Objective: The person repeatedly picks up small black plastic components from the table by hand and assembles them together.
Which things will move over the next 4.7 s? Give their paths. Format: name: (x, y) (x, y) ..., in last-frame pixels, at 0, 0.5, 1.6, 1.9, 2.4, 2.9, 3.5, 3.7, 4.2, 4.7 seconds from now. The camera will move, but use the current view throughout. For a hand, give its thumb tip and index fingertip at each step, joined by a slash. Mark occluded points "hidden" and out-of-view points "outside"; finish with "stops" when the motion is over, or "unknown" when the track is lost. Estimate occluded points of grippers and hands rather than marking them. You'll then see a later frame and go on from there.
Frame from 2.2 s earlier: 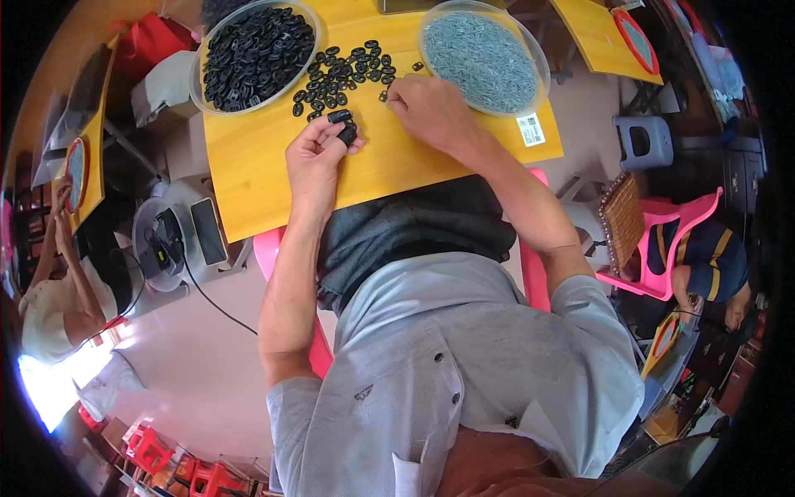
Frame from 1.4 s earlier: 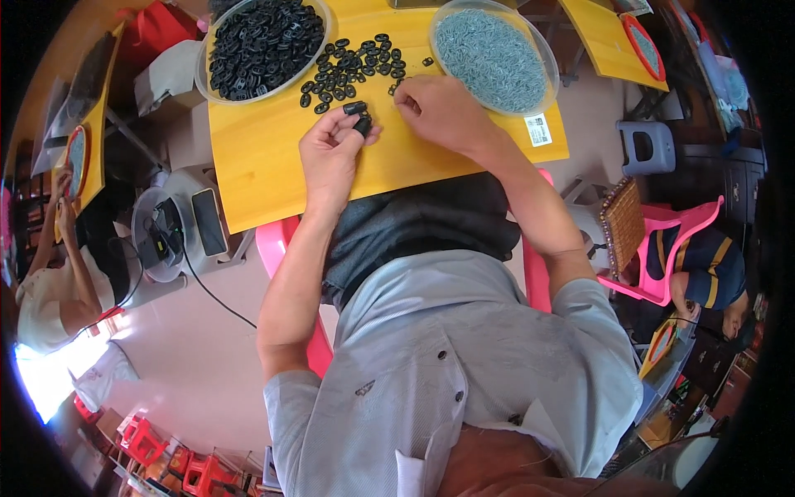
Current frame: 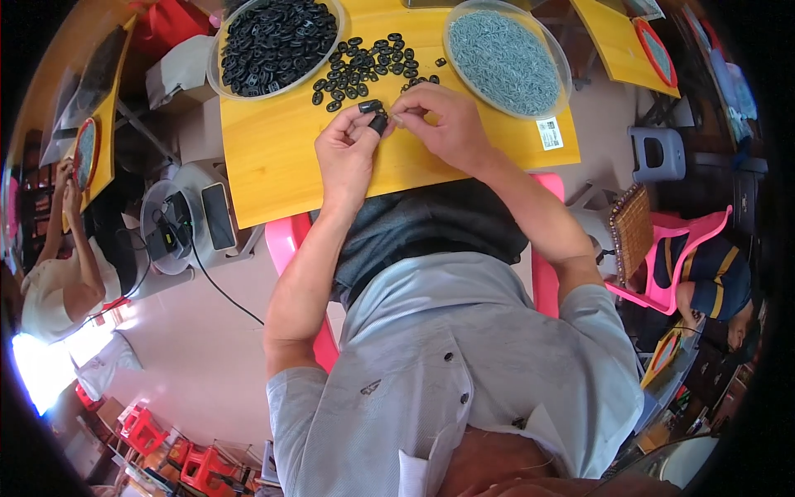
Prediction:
small black plastic insert: (386, 119) (391, 119) (393, 118) (386, 117) (375, 116) (364, 115) (381, 118) stops
black oval plastic shell: hidden hidden hidden hidden (369, 97) (390, 97) (393, 106) (393, 107) stops
left hand: (378, 121)/(379, 109) (382, 125)/(381, 111) (383, 129)/(385, 115) (327, 112)/(325, 101) (325, 109)/(320, 98) (352, 121)/(351, 108) (370, 126)/(370, 113) (371, 126)/(370, 114) (376, 127)/(374, 114) (377, 124)/(376, 114)
right hand: (401, 117)/(400, 111) (403, 115)/(404, 107) (404, 118)/(407, 111) (402, 82)/(399, 75) (382, 95)/(379, 89) (396, 104)/(393, 96) (405, 106)/(399, 101) (404, 107)/(398, 102) (399, 114)/(396, 108) (399, 112)/(394, 108)

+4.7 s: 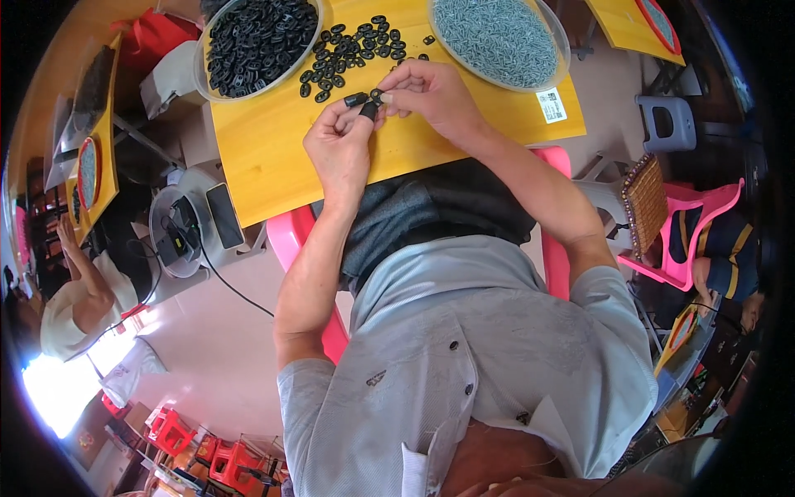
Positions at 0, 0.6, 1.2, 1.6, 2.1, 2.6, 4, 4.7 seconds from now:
black oval plastic shell: (378, 96) (388, 112) (395, 120) (396, 120) hidden hidden hidden hidden
left hand: (368, 110)/(365, 99) (384, 125)/(379, 101) (386, 135)/(378, 125) (386, 133)/(378, 121) (403, 146)/(392, 136) (399, 144)/(390, 137) (363, 110)/(368, 102) (351, 109)/(355, 96)
right hand: (388, 95)/(383, 91) (397, 102)/(395, 95) (396, 118)/(397, 108) (398, 116)/(397, 105) (346, 23)/(338, 19) (371, 64)/(370, 57) (392, 115)/(390, 110) (407, 77)/(408, 75)

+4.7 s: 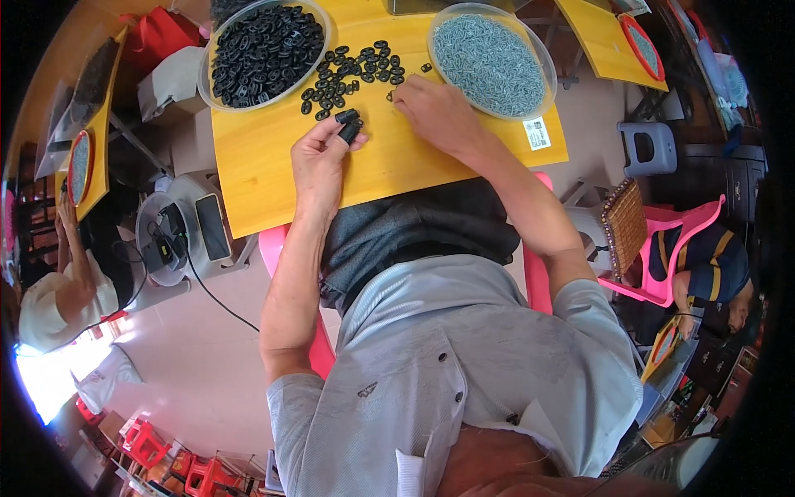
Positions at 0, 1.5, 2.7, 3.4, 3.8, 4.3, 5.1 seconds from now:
small black plastic insert: (391, 96) (374, 129) (376, 130) (375, 131) (374, 127) (358, 122) (334, 114)
black oval plastic shell: hidden hidden hidden hidden hidden (341, 103) (359, 125)
left hand: (349, 129)/(354, 117) (365, 136)/(368, 122) (368, 138)/(371, 127) (369, 136)/(371, 128) (366, 133)/(369, 125) (303, 123)/(301, 108) (323, 123)/(322, 109)
right hand: (403, 102)/(405, 100) (391, 126)/(391, 115) (392, 131)/(390, 123) (389, 127)/(389, 123) (385, 123)/(384, 118) (355, 100)/(348, 94) (365, 117)/(366, 113)

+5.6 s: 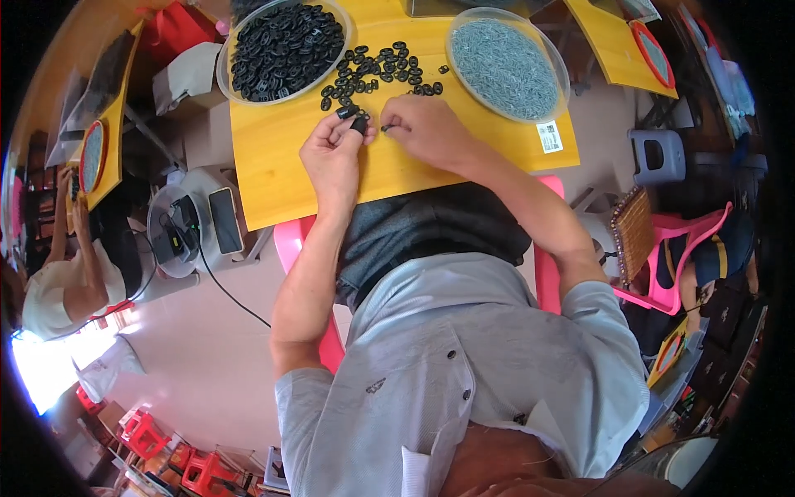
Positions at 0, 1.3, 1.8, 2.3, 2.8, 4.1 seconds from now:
small black plastic insert: (365, 116) (385, 123) (385, 124) (385, 124) hidden hidden
black oval plastic shell: (386, 127) (390, 116) (389, 116) (388, 118) (403, 136) hidden
left hand: (356, 124)/(355, 111) (375, 131)/(375, 119) (376, 129)/(377, 119) (376, 131)/(378, 122) (398, 147)/(397, 127) (410, 162)/(402, 153)
right hand: (393, 127)/(390, 119) (403, 115)/(397, 110) (400, 116)/(394, 111) (398, 117)/(393, 113) (411, 127)/(410, 118) (361, 35)/(354, 32)

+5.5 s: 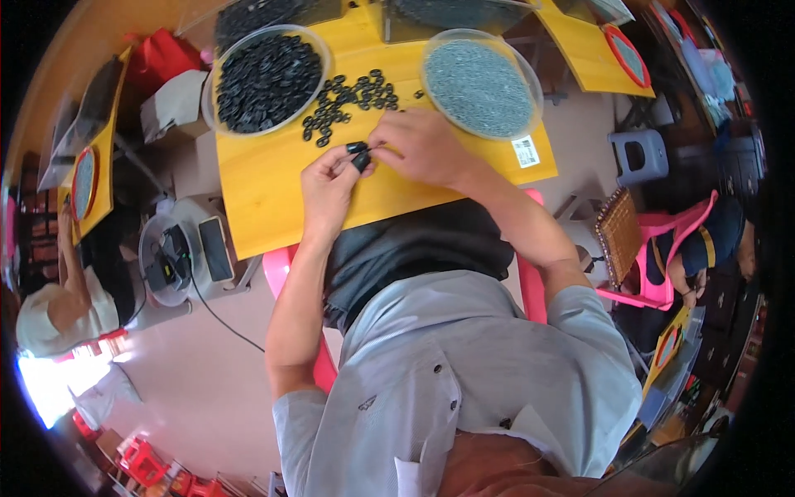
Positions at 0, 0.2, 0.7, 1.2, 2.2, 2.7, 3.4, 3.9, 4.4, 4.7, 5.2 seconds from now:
tiny metal spring: hidden hidden hidden (460, 93) (405, 127) (373, 149) (371, 148) (373, 153) (373, 152) (375, 151) (373, 145)
right hand: (379, 150)/(382, 142) (385, 160)/(384, 153) (470, 88)/(468, 83) (467, 91)/(467, 89) (417, 127)/(418, 123) (382, 151)/(387, 147) (380, 147)/(381, 143) (384, 151)/(385, 147) (384, 151)/(386, 146) stops

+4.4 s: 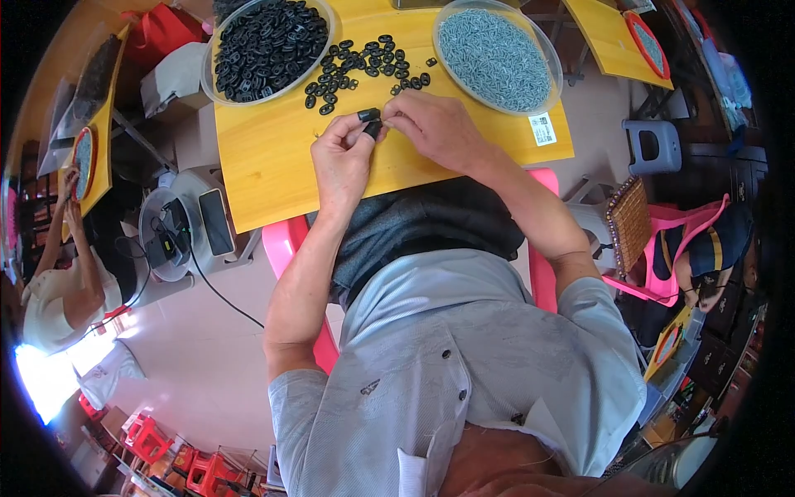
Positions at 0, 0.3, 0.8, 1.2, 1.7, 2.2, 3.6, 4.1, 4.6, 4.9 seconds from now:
black oval plastic shell: hidden hidden hidden hidden (425, 79) (427, 79) (387, 118) (388, 120) (390, 113) (388, 123)
left hand: (374, 128)/(375, 119) (374, 129)/(377, 120) (366, 128)/(370, 113) (370, 127)/(372, 115) (372, 125)/(372, 117) (317, 118)/(318, 105) (359, 127)/(361, 114) stops
right hand: (393, 119)/(395, 114) (392, 118)/(394, 113) (395, 117)/(390, 110) (392, 117)/(392, 111) (389, 120)/(390, 116) (430, 81)/(427, 72) (390, 123)/(391, 113) (395, 121)/(386, 115) (400, 110)/(386, 103) (395, 120)/(382, 117)

